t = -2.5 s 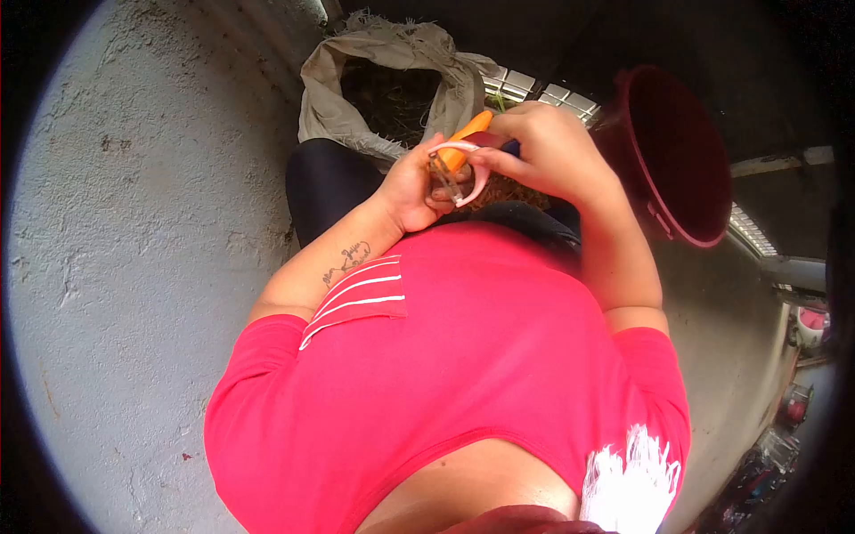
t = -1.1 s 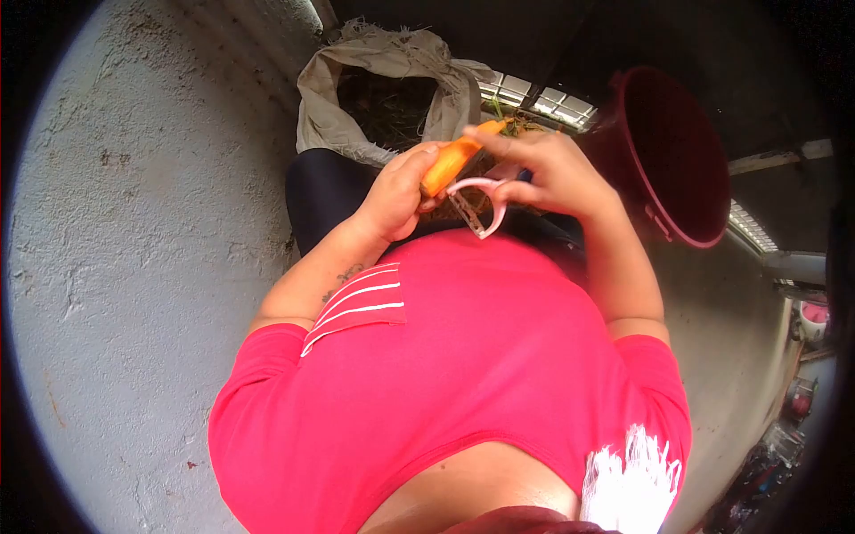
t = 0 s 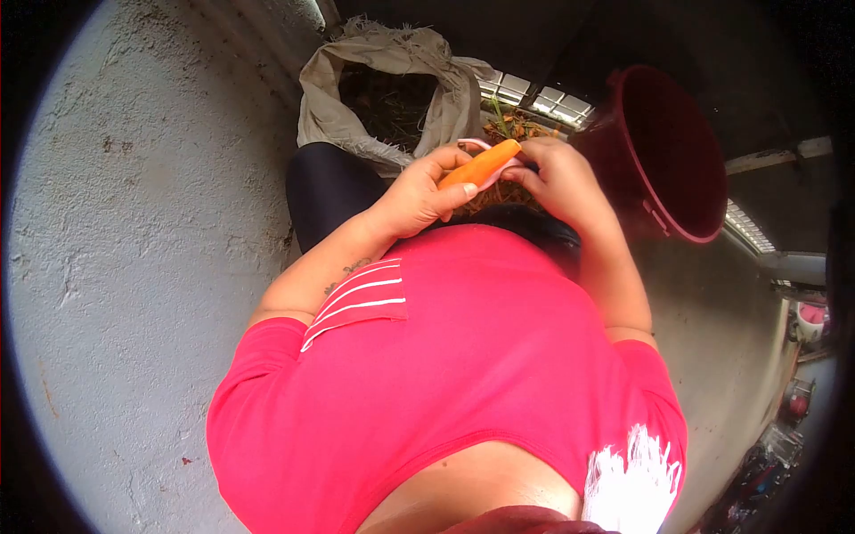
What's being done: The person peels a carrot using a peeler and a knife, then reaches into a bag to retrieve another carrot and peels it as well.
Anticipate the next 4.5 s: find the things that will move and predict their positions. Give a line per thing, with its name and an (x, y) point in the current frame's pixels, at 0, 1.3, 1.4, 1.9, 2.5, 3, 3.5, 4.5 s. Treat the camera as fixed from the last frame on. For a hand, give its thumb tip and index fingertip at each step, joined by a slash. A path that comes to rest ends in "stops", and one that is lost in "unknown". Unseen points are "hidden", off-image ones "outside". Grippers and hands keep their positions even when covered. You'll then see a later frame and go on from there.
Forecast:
short peeled carrot: (480, 167) (467, 139) (468, 140) (470, 139) (455, 130) (462, 143) (474, 145) (489, 151)
pink Y-shaped peeler: (501, 163) (472, 120) (473, 120) (475, 119) (458, 108) (411, 123) (422, 117) (439, 112)
blue utility knife: hidden (518, 150) (518, 150) (530, 186) (530, 162) (495, 151) (501, 150) (534, 156)
left hand: (474, 187)/(478, 169) (456, 153)/(458, 124) (456, 155)/(458, 123) (455, 151)/(460, 122) (457, 127)/(469, 112) (459, 162)/(451, 133) (459, 155)/(460, 134) (470, 154)/(474, 138)
right hand: (512, 171)/(513, 154) (509, 161)/(507, 115) (511, 158)/(501, 118) (542, 128)/(506, 123) (513, 134)/(487, 127) (492, 165)/(494, 119) (495, 160)/(487, 125) (507, 139)/(496, 136)

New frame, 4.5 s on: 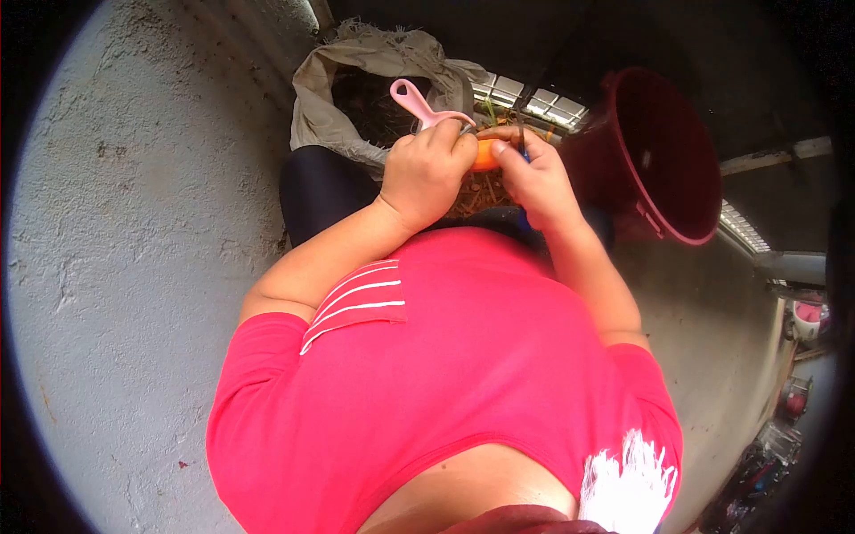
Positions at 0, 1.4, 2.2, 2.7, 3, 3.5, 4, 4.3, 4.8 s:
long carrot: hidden hidden hidden hidden hidden hidden (421, 61) (487, 84) (470, 110)
pink Y-shaped peeler: (429, 116) (435, 111) (515, 119) (549, 125) (580, 121) (569, 109) (569, 95) (544, 121) (546, 144)
blue utility knife: (525, 160) (520, 178) (575, 175) (581, 144) (608, 137) (596, 120) (566, 134) (555, 169) (546, 199)
left hand: (461, 158)/(464, 142) (462, 163)/(465, 143) (474, 158)/(487, 123) (420, 99)/(418, 100) (353, 85)/(352, 75) (356, 74)/(354, 66) (402, 54)/(405, 76) (461, 95)/(490, 104) (479, 121)/(496, 105)
right hand: (498, 143)/(487, 140) (483, 182)/(489, 158) (555, 162)/(550, 132) (562, 136)/(556, 131) (591, 128)/(585, 124) (580, 112)/(574, 110) (575, 92)/(550, 97) (542, 134)/(533, 128) (536, 153)/(526, 147)

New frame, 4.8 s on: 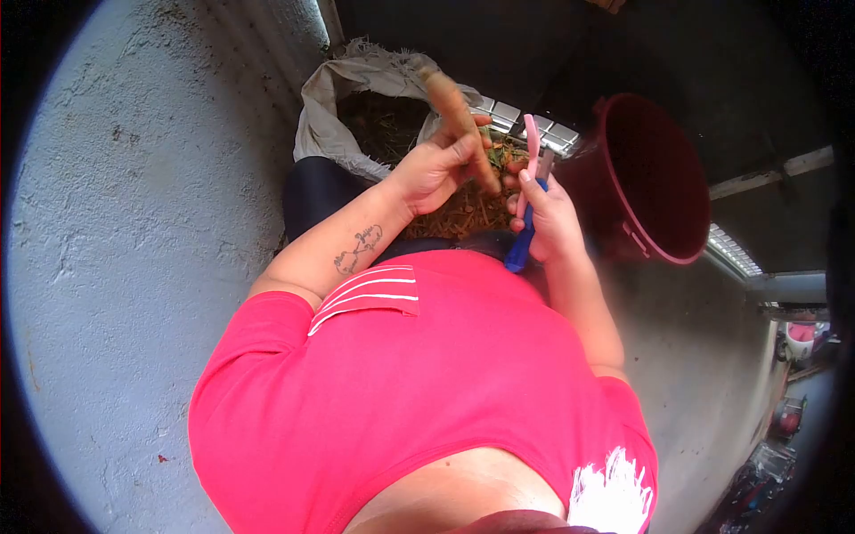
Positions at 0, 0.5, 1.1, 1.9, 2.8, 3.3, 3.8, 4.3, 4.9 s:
long carrot: (462, 128) (478, 158) (475, 174) (439, 141) (481, 141) (477, 162) (469, 185) (453, 160) (472, 140)
pink Y-shaped peeler: (532, 162) (570, 144) (558, 150) (612, 159) (491, 173) (489, 179) (524, 166) (563, 131) (488, 169)
blue utility knife: (530, 214) (571, 187) (574, 178) hidden (519, 157) (516, 160) (549, 147) (534, 151) (515, 156)
left hand: (470, 138)/(487, 125) (426, 155)/(484, 143) (448, 158)/(483, 194) (430, 138)/(441, 157) (465, 138)/(488, 161) (469, 147)/(491, 167) (458, 163)/(477, 198) (442, 165)/(435, 190) (455, 134)/(476, 153)
right hand: (522, 170)/(513, 165) (544, 169)/(552, 152) (556, 168)/(562, 133) (618, 153)/(623, 146) (497, 176)/(506, 160) (497, 181)/(504, 166) (527, 168)/(526, 157) (564, 131)/(573, 136) (491, 169)/(514, 159)

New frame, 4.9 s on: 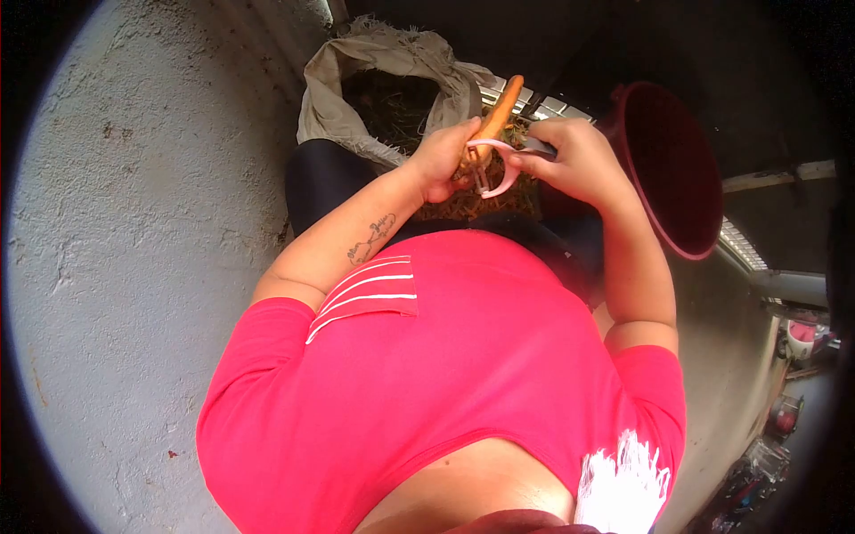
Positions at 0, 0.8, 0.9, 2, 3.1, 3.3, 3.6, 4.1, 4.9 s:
long carrot: (492, 127) (478, 160) (479, 152) (474, 156) (477, 144) (479, 140) (475, 127) (486, 140) (482, 151)
pink Y-shaped peeler: (510, 160) (569, 132) (578, 121) (547, 139) (532, 140) (570, 114) (563, 123) (491, 182) (585, 125)
blue utility knife: (540, 148) (593, 121) (600, 117) (572, 122) (558, 130) (593, 106) (590, 119) (516, 169) (602, 117)
left hand: (474, 120)/(495, 141) (457, 141)/(481, 180) (453, 135)/(480, 174) (450, 139)/(473, 172) (452, 134)/(476, 164) (442, 129)/(470, 167) (451, 116)/(487, 147) (456, 134)/(481, 150) (449, 143)/(463, 171)
right hand: (514, 161)/(538, 150) (570, 128)/(583, 128) (580, 120)/(597, 122) (547, 136)/(564, 129) (535, 141)/(558, 136) (573, 111)/(593, 114) (573, 124)/(586, 125) (494, 184)/(522, 170) (586, 121)/(609, 126)

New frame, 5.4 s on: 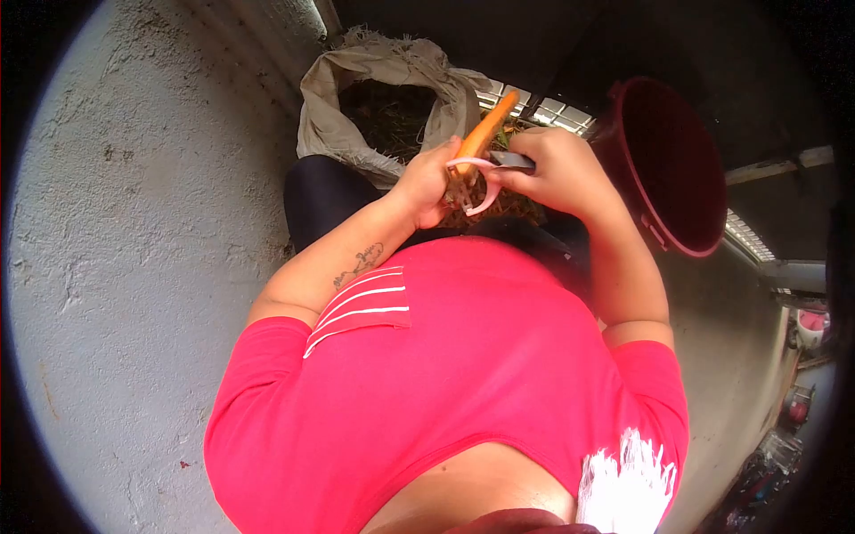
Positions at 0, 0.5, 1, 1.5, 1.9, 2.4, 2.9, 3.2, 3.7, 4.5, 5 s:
long carrot: (480, 139) (476, 162) (467, 132) (485, 160) (475, 164) (480, 146) (476, 173) (461, 151) (466, 152) (462, 141) (465, 155)
pink Y-shaped peeler: (492, 176) (534, 150) (540, 137) (495, 185) (576, 121) (490, 184) (533, 147) (572, 110) (478, 186) (537, 140) (496, 171)
blue utility knife: (517, 162) (562, 135) (569, 135) (519, 165) (594, 112) (513, 167) (558, 134) (590, 105) (499, 169) (566, 134) (518, 152)
left hand: (453, 131)/(482, 150) (451, 153)/(468, 173) (447, 129)/(481, 150) (461, 154)/(482, 177) (448, 158)/(472, 188) (456, 139)/(483, 165) (457, 161)/(478, 199) (440, 136)/(464, 175) (449, 143)/(475, 165) (446, 128)/(481, 157) (447, 146)/(473, 178)
right hand: (492, 177)/(525, 165) (537, 146)/(564, 138) (543, 139)/(566, 144) (492, 184)/(511, 162) (581, 118)/(604, 122) (487, 182)/(519, 170) (532, 147)/(557, 137) (571, 107)/(597, 115) (475, 186)/(509, 170) (537, 137)/(562, 139) (494, 171)/(525, 154)

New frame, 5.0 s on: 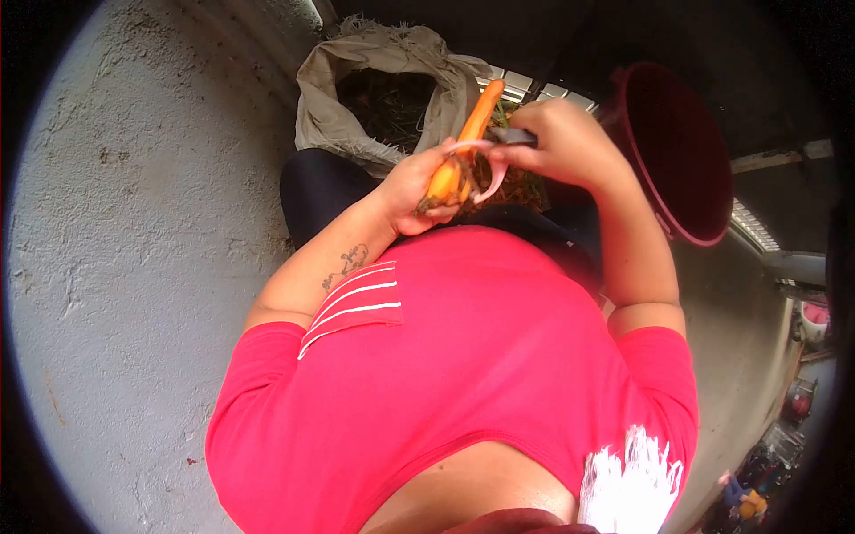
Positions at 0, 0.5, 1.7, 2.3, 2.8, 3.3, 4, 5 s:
long carrot: (465, 142) (460, 136) (481, 147) (437, 137) (450, 142) (454, 150) (448, 142) (448, 138)
pink Y-shaped peeler: (497, 158) (566, 81) (496, 173) (585, 168) (483, 176) (489, 159) (578, 114) (463, 161)
blue utility knife: (520, 138) (589, 71) (529, 174) (608, 178) (515, 159) (519, 139) (607, 107) (567, 146)
left hand: (446, 133)/(473, 165) (438, 128)/(463, 169) (476, 166)/(487, 158) (432, 139)/(439, 151) (426, 144)/(448, 146) (423, 151)/(446, 152) (398, 144)/(437, 154) (429, 169)/(439, 167)
right hand: (495, 157)/(526, 140) (566, 76)/(597, 80) (505, 178)/(522, 175) (582, 156)/(580, 169) (490, 171)/(514, 162) (495, 154)/(515, 140) (587, 111)/(597, 111) (543, 137)/(549, 116)

